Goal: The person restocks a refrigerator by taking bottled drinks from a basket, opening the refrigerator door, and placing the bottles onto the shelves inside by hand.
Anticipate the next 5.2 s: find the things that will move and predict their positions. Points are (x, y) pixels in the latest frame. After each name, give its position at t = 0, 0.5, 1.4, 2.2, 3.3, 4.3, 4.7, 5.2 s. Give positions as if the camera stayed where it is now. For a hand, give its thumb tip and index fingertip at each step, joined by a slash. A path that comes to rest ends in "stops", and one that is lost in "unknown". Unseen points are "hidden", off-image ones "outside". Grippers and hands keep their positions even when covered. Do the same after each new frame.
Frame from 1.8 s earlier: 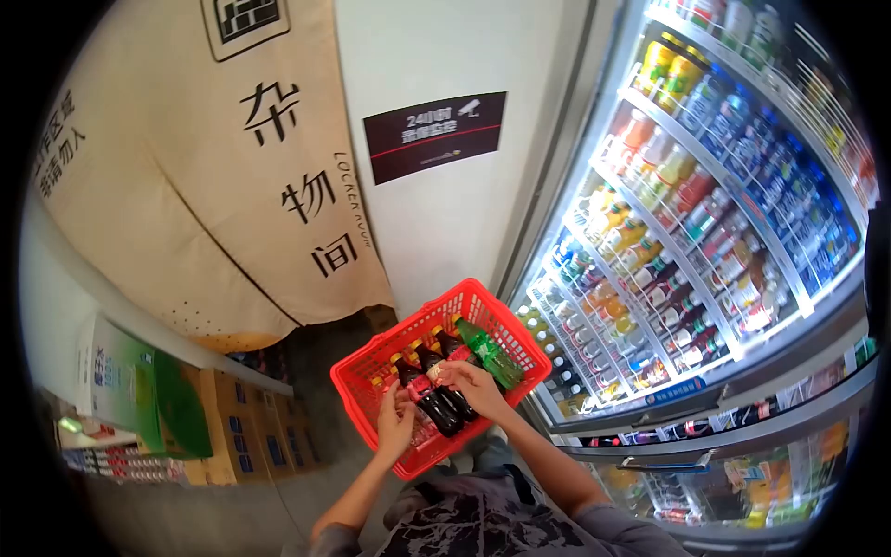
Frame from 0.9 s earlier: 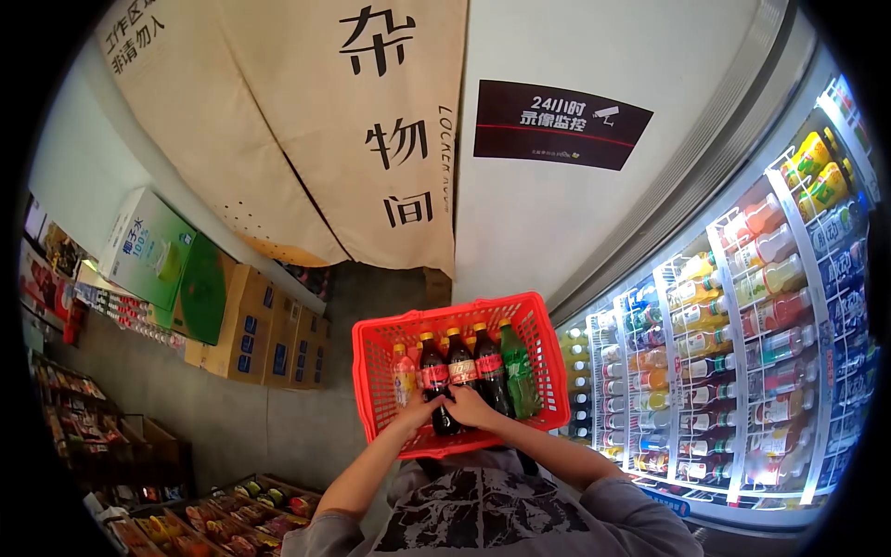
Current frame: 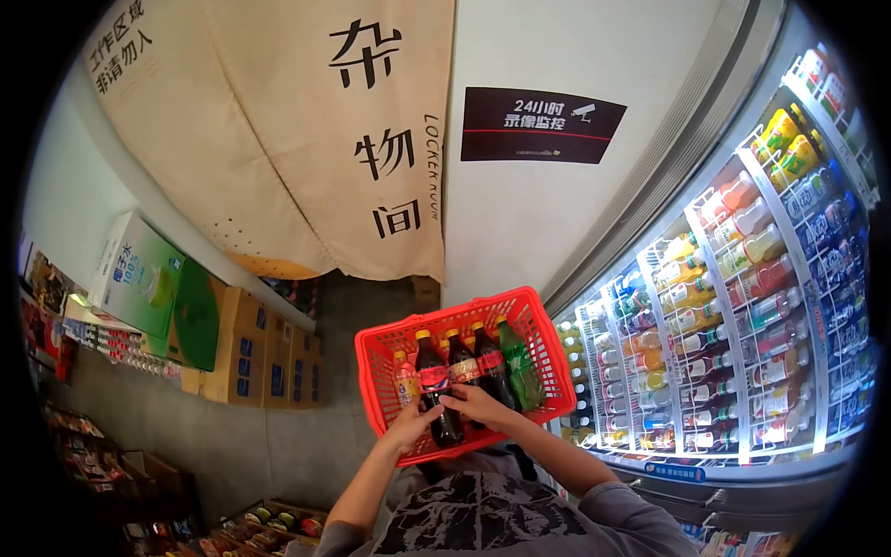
cola bottle with red label and yellow cap: (436, 386) (449, 382) (628, 480) (664, 526) (639, 530) outside outside outside
left hand: (443, 406)/(435, 394) (444, 410)/(437, 382) (607, 507)/(629, 472) (643, 549)/(667, 517) (614, 549)/(643, 515) outside outside outside
right hand: (442, 399)/(439, 396) (449, 407)/(458, 384) (614, 507)/(639, 481) (692, 531)/(697, 528) outside outside unknown

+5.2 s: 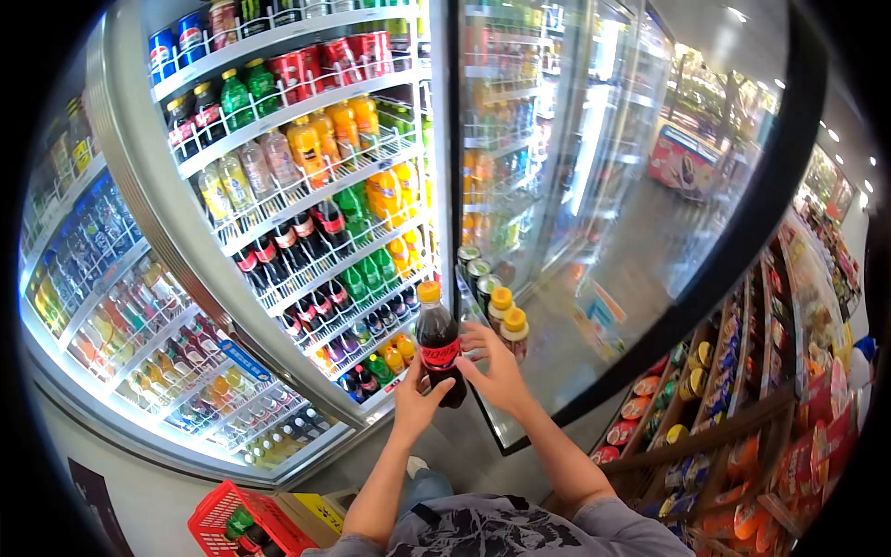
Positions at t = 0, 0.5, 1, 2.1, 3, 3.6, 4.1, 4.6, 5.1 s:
cola bottle with red label and yellow cap: (441, 350) (354, 292) (340, 272) (271, 255) stops
left hand: (450, 380)/(424, 344) (363, 317)/(345, 292) (347, 294)/(335, 275) (276, 271)/(259, 260) (277, 271)/(261, 264) (305, 297)/(288, 284) (336, 324)/(330, 309) (312, 406)/(300, 391) (249, 525)/(241, 518)
right hand: (462, 359)/(470, 326) (362, 303)/(368, 276) (354, 292)/(353, 271) (274, 262)/(278, 243) (275, 262)/(279, 251) (307, 294)/(310, 279) (351, 312)/(345, 300) (304, 357)/(294, 356) (242, 449)/(239, 456)

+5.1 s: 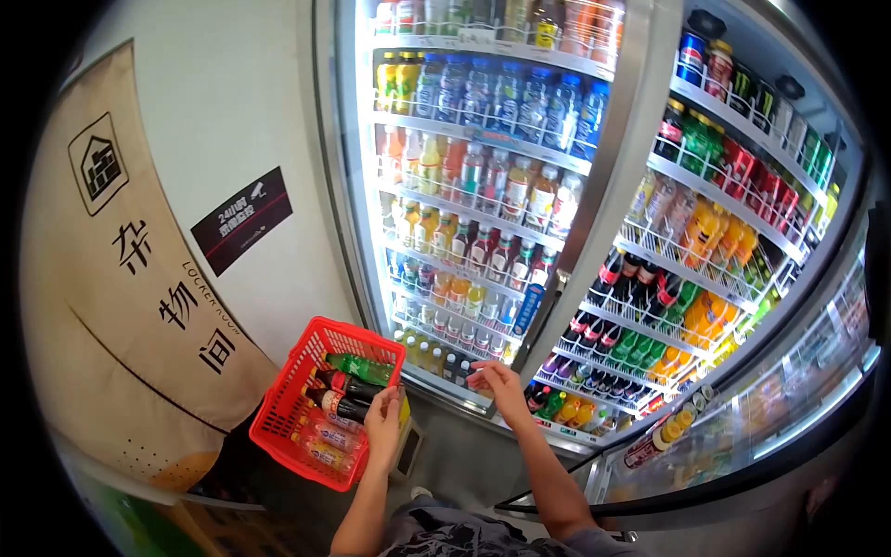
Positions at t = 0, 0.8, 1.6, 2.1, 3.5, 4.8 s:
cola bottle with cream label and yellow cap: (338, 405) (338, 405) (334, 399) (335, 401) (320, 380) (536, 320)
left hand: (395, 399)/(395, 388) (292, 395)/(289, 388) (331, 398)/(327, 399) (344, 396)/(326, 399) (328, 391)/(313, 378) (539, 339)/(529, 314)
right hand: (486, 368)/(473, 367) (343, 356)/(334, 361) (330, 392)/(323, 387) (332, 392)/(324, 386) (322, 377)/(324, 365) (592, 298)/(587, 301)

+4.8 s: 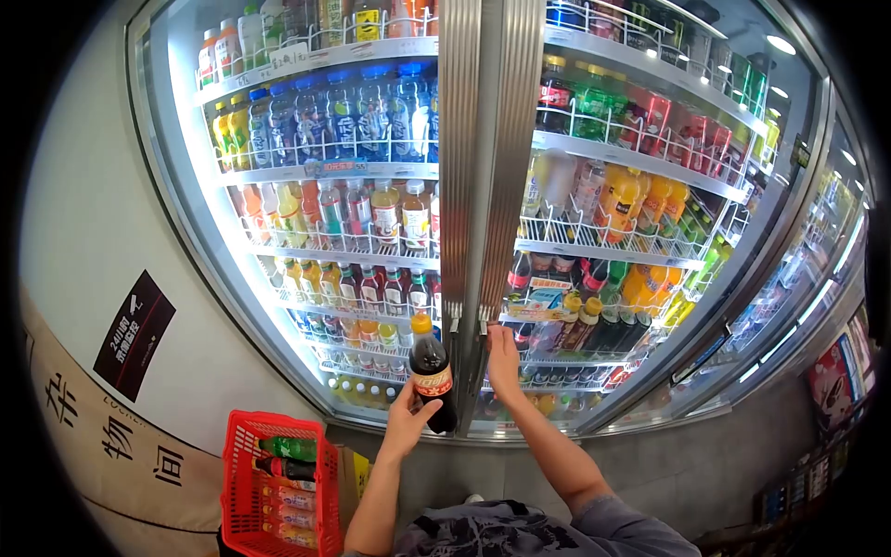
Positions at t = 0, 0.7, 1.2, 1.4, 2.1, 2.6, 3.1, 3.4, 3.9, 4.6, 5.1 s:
cola bottle with cream label and yellow cap: (432, 379) (427, 400) (398, 428) (401, 428) (482, 512) (570, 551) (601, 556) (628, 526) (636, 450) (621, 373) (588, 298)
glass refrigerator door: (633, 244) (633, 250) (631, 263) (635, 276) (657, 363) (710, 426) (752, 463) (791, 376) stops
left hand: (439, 403)/(422, 373) (431, 426)/(422, 394) (404, 454)/(394, 417) (406, 451)/(395, 419) (479, 534)/(473, 499) outside/(565, 534) outside/(599, 537) (606, 540)/(619, 502) (619, 470)/(621, 436) (612, 391)/(612, 364) (578, 322)/(574, 293)
right hand: (495, 329)/(492, 330) (487, 325)/(474, 351) (490, 334)/(479, 357) (495, 366)/(483, 390) (546, 503)/(537, 524) outside outside (653, 533)/(681, 515) (635, 464)/(651, 436) (622, 386)/(633, 372) (585, 316)/(598, 299)

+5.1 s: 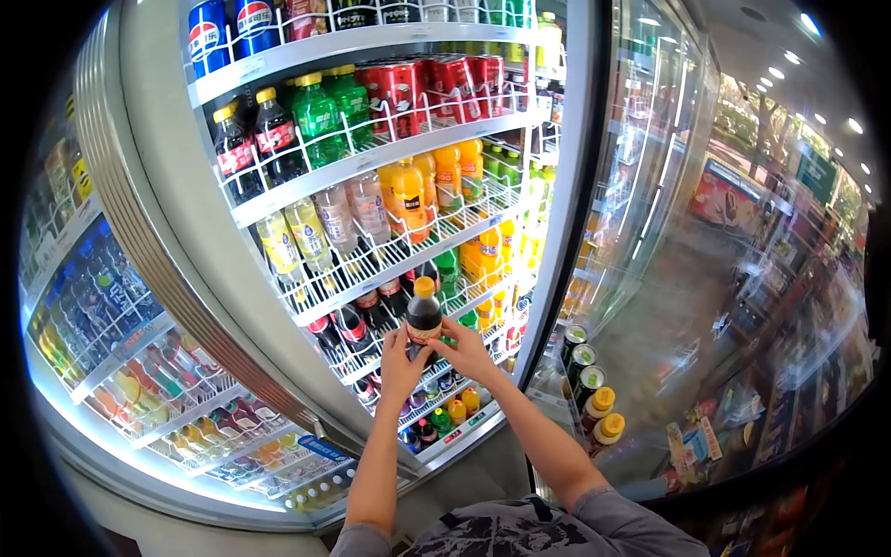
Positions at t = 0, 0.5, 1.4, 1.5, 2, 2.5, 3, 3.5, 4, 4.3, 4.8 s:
cola bottle with cream label and yellow cap: (423, 323) (387, 311) (380, 311) (379, 311) (380, 313) (380, 313) (380, 313) (380, 313) (380, 313) hidden hidden
left hand: (430, 350)/(408, 324) (389, 328)/(369, 306) (392, 338)/(367, 315) (398, 341)/(373, 318) (406, 354)/(389, 334) (443, 395)/(432, 376) (492, 494)/(481, 476) outside outside outside outside
right hand: (431, 343)/(435, 316) (389, 323)/(393, 299) (381, 322)/(390, 294) (380, 322)/(388, 293) (416, 339)/(421, 316) (474, 387)/(474, 365) (518, 470)/(504, 457) (465, 537)/(446, 532) outside outside outside

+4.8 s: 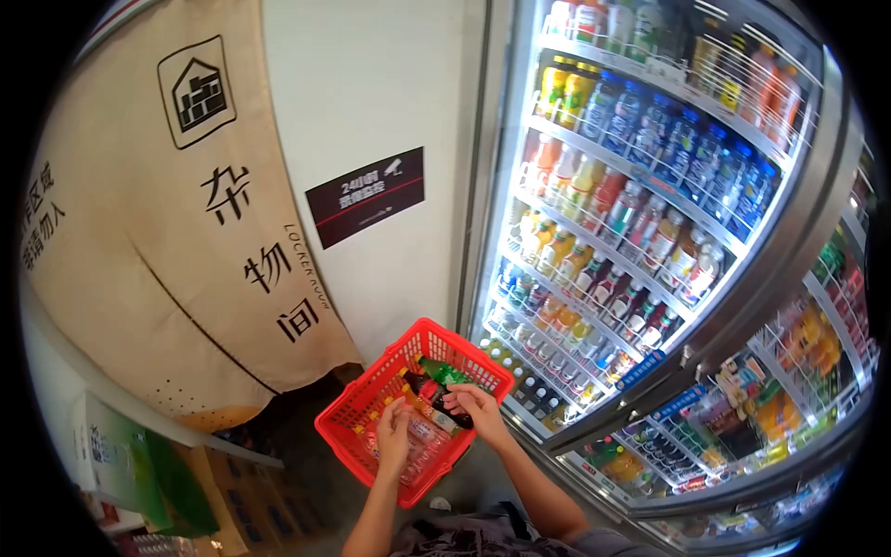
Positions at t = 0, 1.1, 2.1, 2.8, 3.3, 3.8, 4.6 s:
cola bottle with red label and yellow cap: (434, 394) (437, 396) (415, 392) (446, 386) (568, 374) (661, 392) (644, 399)
glass refrigerator door: (766, 390) (766, 390) (766, 390) (766, 390) (766, 390) (766, 390) (792, 374)
left hand: (405, 411)/(404, 398) (447, 394)/(416, 389) (430, 391)/(399, 379) (448, 400)/(437, 380) (575, 395)/(565, 363) (662, 411)/(660, 384) (645, 417)/(646, 390)
right hand: (461, 394)/(450, 388) (425, 362)/(422, 363) (419, 381)/(415, 385) (455, 382)/(447, 373) (583, 382)/(581, 359) (684, 401)/(686, 384) (695, 373)/(681, 381)

